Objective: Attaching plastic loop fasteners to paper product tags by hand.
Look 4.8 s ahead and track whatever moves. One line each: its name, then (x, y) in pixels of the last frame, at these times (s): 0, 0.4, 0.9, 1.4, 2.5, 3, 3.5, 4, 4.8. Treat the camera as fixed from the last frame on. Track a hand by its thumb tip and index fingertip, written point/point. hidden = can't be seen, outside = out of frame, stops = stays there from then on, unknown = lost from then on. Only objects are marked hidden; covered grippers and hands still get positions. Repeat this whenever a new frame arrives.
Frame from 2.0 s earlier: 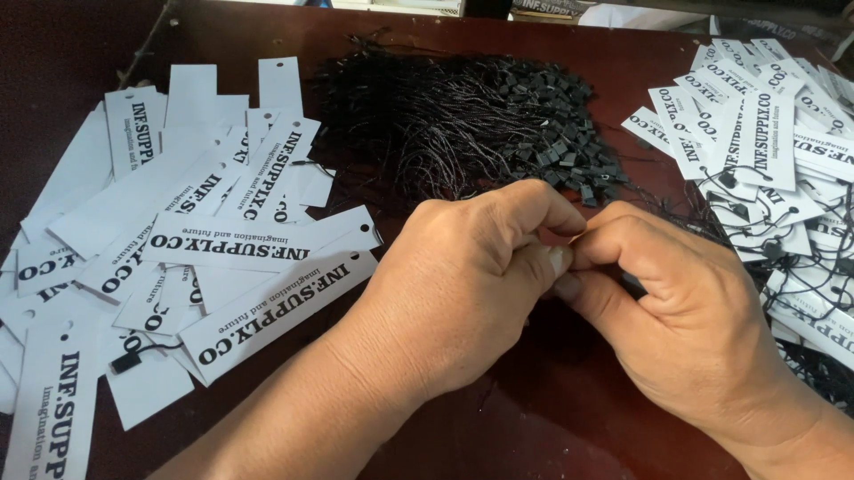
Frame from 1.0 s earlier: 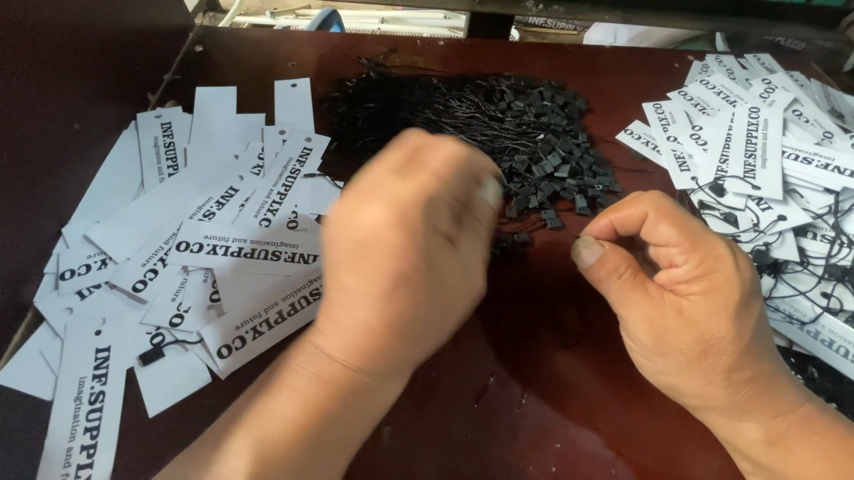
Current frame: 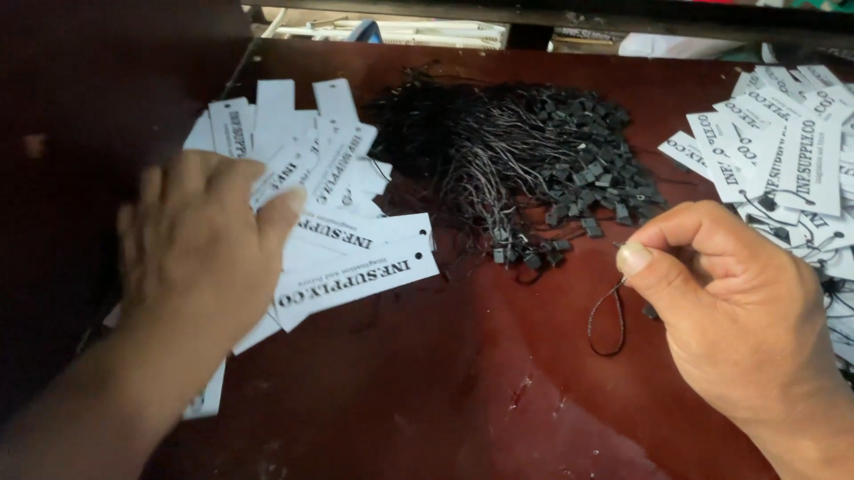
white printed paper tag: (328, 233) (328, 233) (329, 227) (324, 224) (573, 308) (586, 304) (704, 390) (741, 346) (739, 161)
black string loop fastener: (612, 309) (614, 309) (611, 307) (613, 307) (626, 312) (617, 287) hidden hidden (627, 272)
left hand: (293, 196)/(257, 174) (209, 183)/(184, 163) (275, 192)/(219, 187) (304, 214)/(275, 204) (545, 361)/(584, 282) (577, 358)/(608, 271) (593, 293)/(594, 303) (603, 268)/(584, 278) (616, 256)/(593, 282)
right hand: (632, 255)/(635, 262) (636, 250)/(637, 259) (633, 252)/(636, 260) (636, 250)/(638, 262) (626, 276)/(626, 279) (622, 273)/(620, 279) (631, 298)/(603, 297) (619, 290)/(610, 269) (672, 231)/(655, 255)

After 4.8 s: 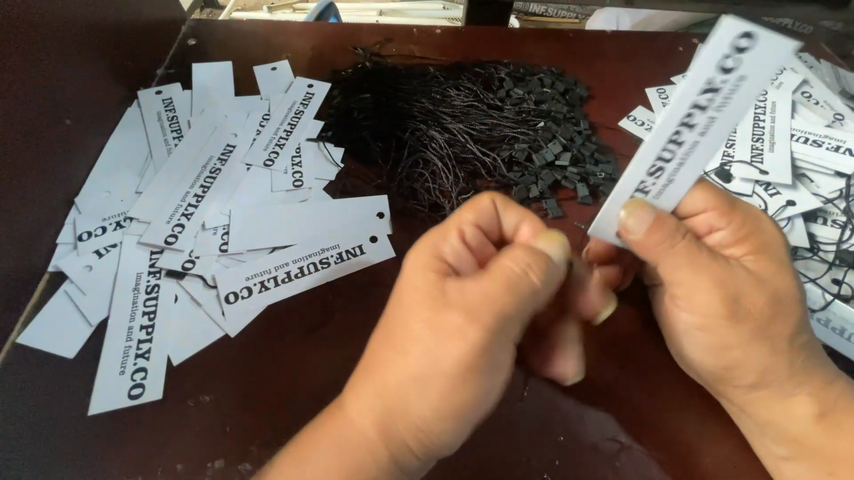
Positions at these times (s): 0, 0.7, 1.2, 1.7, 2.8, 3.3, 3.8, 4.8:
white printed paper tag: (691, 133) (802, 111) outside (831, 139) (846, 128) (834, 130) (814, 132) (846, 130)
black string loop fastener: (582, 256) (647, 243) (727, 235) (710, 248) hidden hidden hidden (722, 210)
left hand: (565, 240)/(542, 270) (586, 326)/(575, 272) (606, 336)/(587, 339) (605, 337)/(587, 346) (582, 323)/(576, 330) (575, 314)/(565, 336) (563, 313)/(547, 332) (563, 315)/(550, 315)
right hand: (627, 209)/(612, 235) (698, 176)/(683, 183) (780, 175)/(778, 210) (744, 202)/(736, 202) (751, 201)/(740, 212) (740, 211)/(732, 207) (731, 203)/(727, 202) (766, 191)/(806, 213)

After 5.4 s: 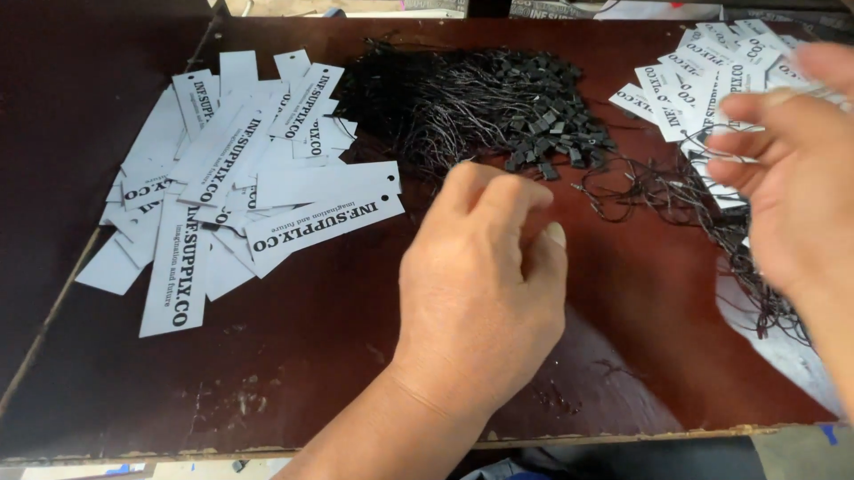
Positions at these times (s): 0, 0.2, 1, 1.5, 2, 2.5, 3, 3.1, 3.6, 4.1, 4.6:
black string loop fastener: hidden hidden hidden hidden hidden (530, 171) (530, 181) (537, 183) (498, 179) (504, 189) (538, 179)
left hand: (545, 231)/(541, 211) (511, 209)/(518, 194) (420, 167)/(432, 166) (425, 171)/(436, 176) (435, 171)/(441, 172) (445, 167)/(453, 167) (467, 178)/(473, 161) (497, 190)/(507, 142) (487, 143)/(497, 152) (498, 138)/(516, 123) (529, 149)/(535, 130)
right hand: (759, 106)/(792, 67) (621, 163)/(609, 140) (537, 203)/(517, 186) (545, 197)/(545, 204) (539, 203)/(556, 209) (567, 183)/(582, 191) (580, 187)/(588, 196) (580, 184)/(584, 185) (702, 88)/(718, 70) (634, 134)/(621, 94) (530, 193)/(527, 189)

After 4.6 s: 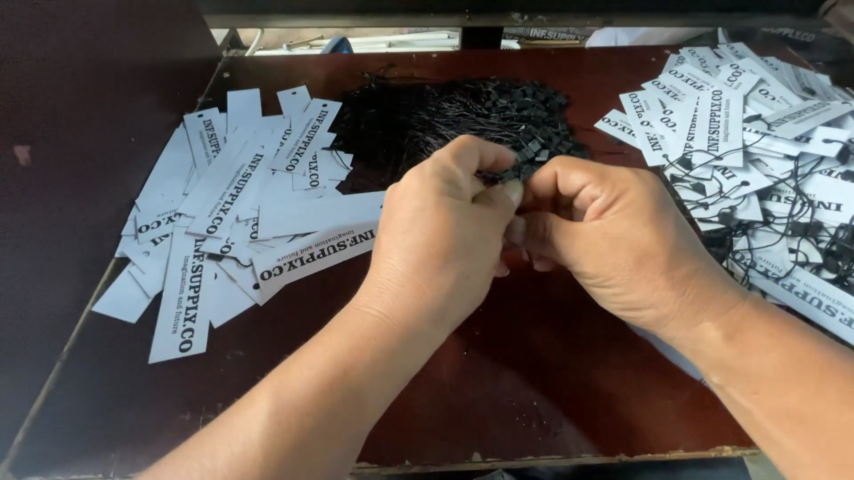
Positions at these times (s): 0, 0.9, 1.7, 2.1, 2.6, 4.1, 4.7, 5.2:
white printed paper tag: (318, 212) (343, 205) (383, 224) (488, 230) (498, 229) (549, 285) (566, 222) (666, 144)
black string loop fastener: (518, 213) (511, 233) (510, 239) (514, 236) (522, 240) hidden (490, 212) (503, 172)
left hand: (506, 187)/(514, 167) (332, 209)/(299, 212) (360, 240)/(389, 183) (475, 251)/(507, 218) (474, 279)/(529, 219) (504, 203)/(510, 225) (468, 195)/(480, 212) (397, 180)/(417, 177)
right hand: (512, 225)/(508, 223) (533, 196)/(527, 219) (523, 206)/(524, 225) (518, 213)/(520, 240) (516, 216)/(521, 245) (530, 204)/(521, 231) (514, 224)/(502, 221) (614, 157)/(578, 167)

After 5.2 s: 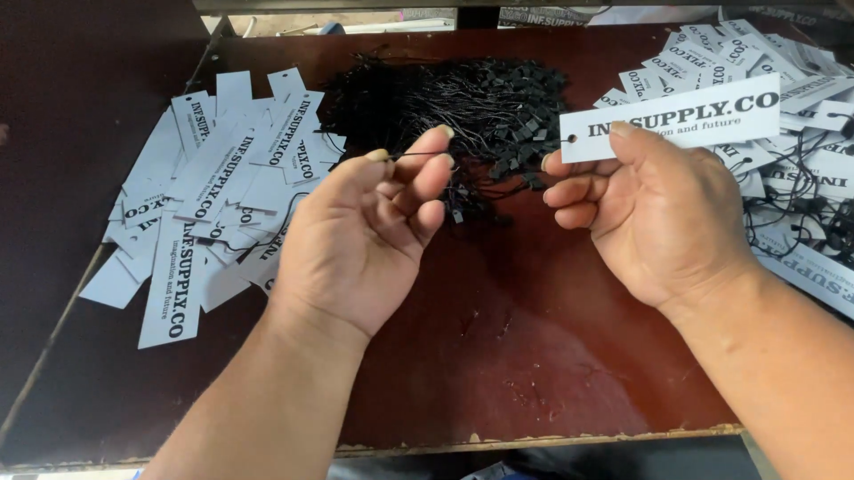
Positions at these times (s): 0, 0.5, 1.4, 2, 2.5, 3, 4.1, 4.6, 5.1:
white printed paper tag: (670, 119) (666, 70) (700, 69) (721, 104) stops
black string loop fastener: (500, 152) (566, 181) (640, 165) hidden hidden hidden hidden hidden hidden
black string loop fastener: hidden hidden hidden hidden (502, 196) (499, 196) (537, 195) (523, 200) (526, 190)
left hand: (390, 160)/(412, 158) (476, 200)/(474, 221) (479, 213)/(471, 213) (478, 225)/(486, 227) (443, 206)/(448, 208) (434, 220)/(439, 227) (503, 223)/(527, 177) (489, 199)/(495, 199) (485, 194)/(489, 193)
right hand: (615, 134)/(578, 146) (605, 125)/(617, 152) (661, 140)/(685, 120) (740, 104)/(783, 50) (544, 203)/(526, 187) (542, 209)/(518, 188) (552, 205)/(549, 202) (568, 186)/(560, 158) (568, 178)/(566, 198)

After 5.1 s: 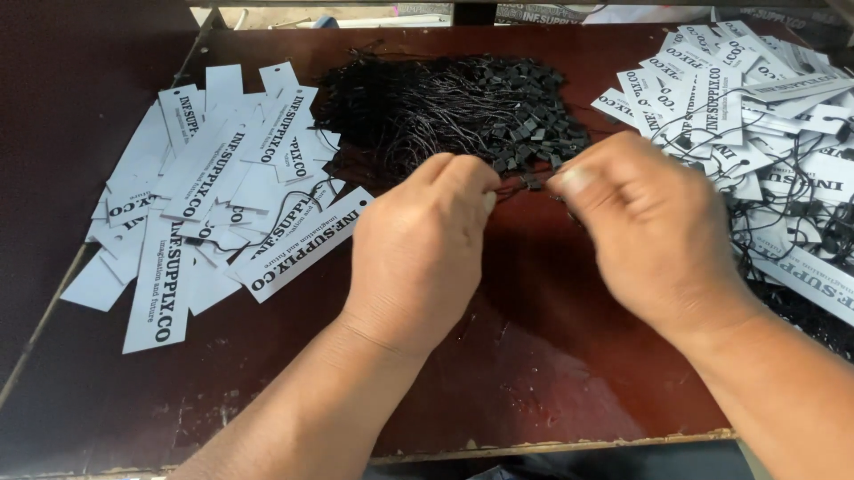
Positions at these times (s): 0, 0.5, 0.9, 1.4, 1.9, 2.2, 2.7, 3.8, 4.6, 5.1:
white printed paper tag: (208, 171) (208, 171) (208, 171) (227, 153) (242, 138) (220, 125) (351, 197) (522, 249) (584, 286) (593, 274)
black string loop fastener: (523, 189) (504, 197) (538, 218) (538, 193) (538, 192) (540, 193) (540, 192) (547, 182) hidden hidden
left hand: (482, 193)/(485, 192) (496, 203)/(492, 179) (537, 207)/(532, 145) (324, 156)/(296, 131) (260, 150)/(192, 137) (212, 131)/(187, 139) (336, 190)/(358, 160) (523, 231)/(557, 203) (522, 224)/(524, 229) (521, 205)/(506, 234)
right hand: (566, 177)/(564, 198) (575, 181)/(579, 154) (539, 220)/(532, 219) (551, 195)/(554, 209) (553, 196)/(555, 211) (552, 196)/(555, 209) (552, 193)/(552, 208) (556, 189)/(559, 205) (542, 214)/(531, 220) (553, 250)/(522, 229)

